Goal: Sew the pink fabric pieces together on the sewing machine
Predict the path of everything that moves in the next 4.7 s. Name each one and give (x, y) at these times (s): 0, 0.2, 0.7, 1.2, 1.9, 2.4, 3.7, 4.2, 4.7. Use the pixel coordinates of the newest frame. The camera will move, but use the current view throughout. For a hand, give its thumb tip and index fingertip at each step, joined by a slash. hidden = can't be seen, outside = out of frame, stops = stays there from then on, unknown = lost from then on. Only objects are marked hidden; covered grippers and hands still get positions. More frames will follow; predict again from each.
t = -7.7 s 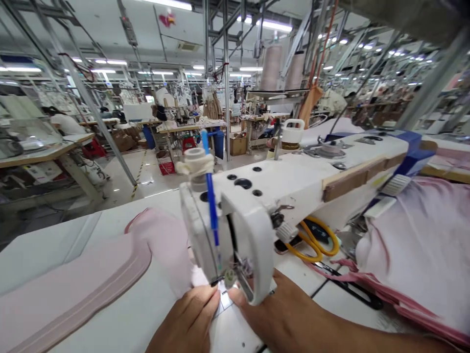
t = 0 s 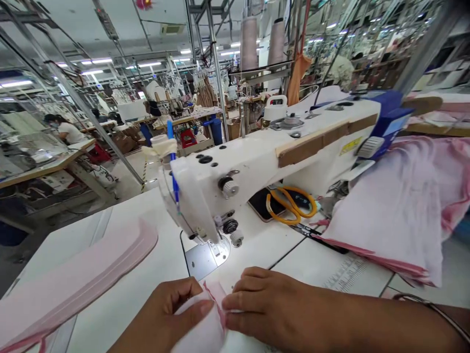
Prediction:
pale pink fabric piece with darker pink trim: (204, 324) (208, 314) (209, 312) (209, 313) (207, 313) (208, 314) (209, 311) (215, 287) (213, 278)
left hand: (217, 296)/(204, 319) (219, 283)/(209, 305) (223, 287)/(208, 303) (223, 289)/(205, 300) (225, 287)/(202, 298) (224, 289)/(201, 300) (199, 287)/(195, 293) unknown
right hand: (243, 334)/(230, 328) (244, 331)/(232, 325) (246, 319)/(237, 317) (241, 318)/(234, 312) (241, 316)/(235, 311) (239, 317)/(235, 312) (246, 322)/(238, 318) (244, 298)/(235, 297) (237, 269)/(222, 269)

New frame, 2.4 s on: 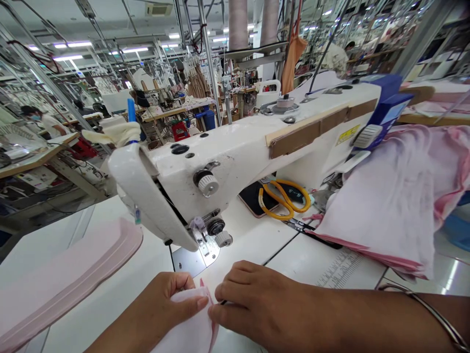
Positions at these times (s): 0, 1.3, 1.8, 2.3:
pale pink fabric piece with darker pink trim: (191, 324) (193, 320) (200, 292) (199, 282)
left hand: (210, 294)/(186, 306) (183, 293)/(179, 298) unknown
right hand: (224, 326)/(221, 319) (233, 330)/(225, 325) (230, 303)/(222, 302) (223, 272)/(208, 272)

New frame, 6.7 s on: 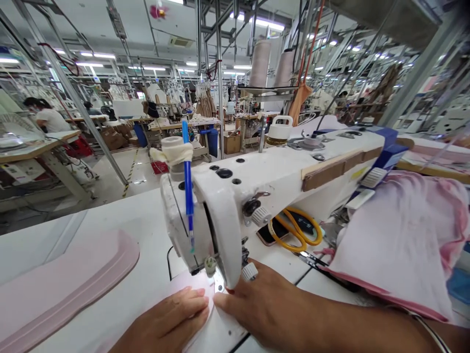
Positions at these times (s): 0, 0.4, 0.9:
pale pink fabric piece with darker pink trim: (187, 304) (180, 308) (190, 319)
left hand: (191, 335)/(212, 314) (189, 332)/(213, 300) outside/(219, 328)

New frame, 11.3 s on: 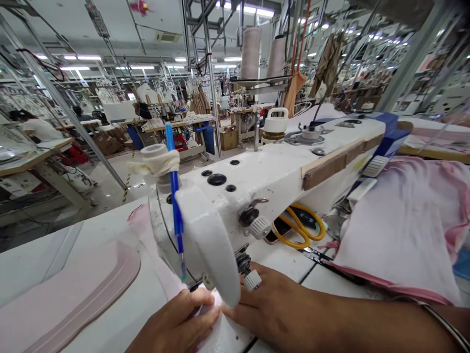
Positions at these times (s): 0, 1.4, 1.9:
pale pink fabric piece with darker pink trim: (173, 279) (165, 281) (160, 273)
right hand: (238, 323)/(230, 321) (236, 319)/(228, 308) (236, 305)/(237, 304)

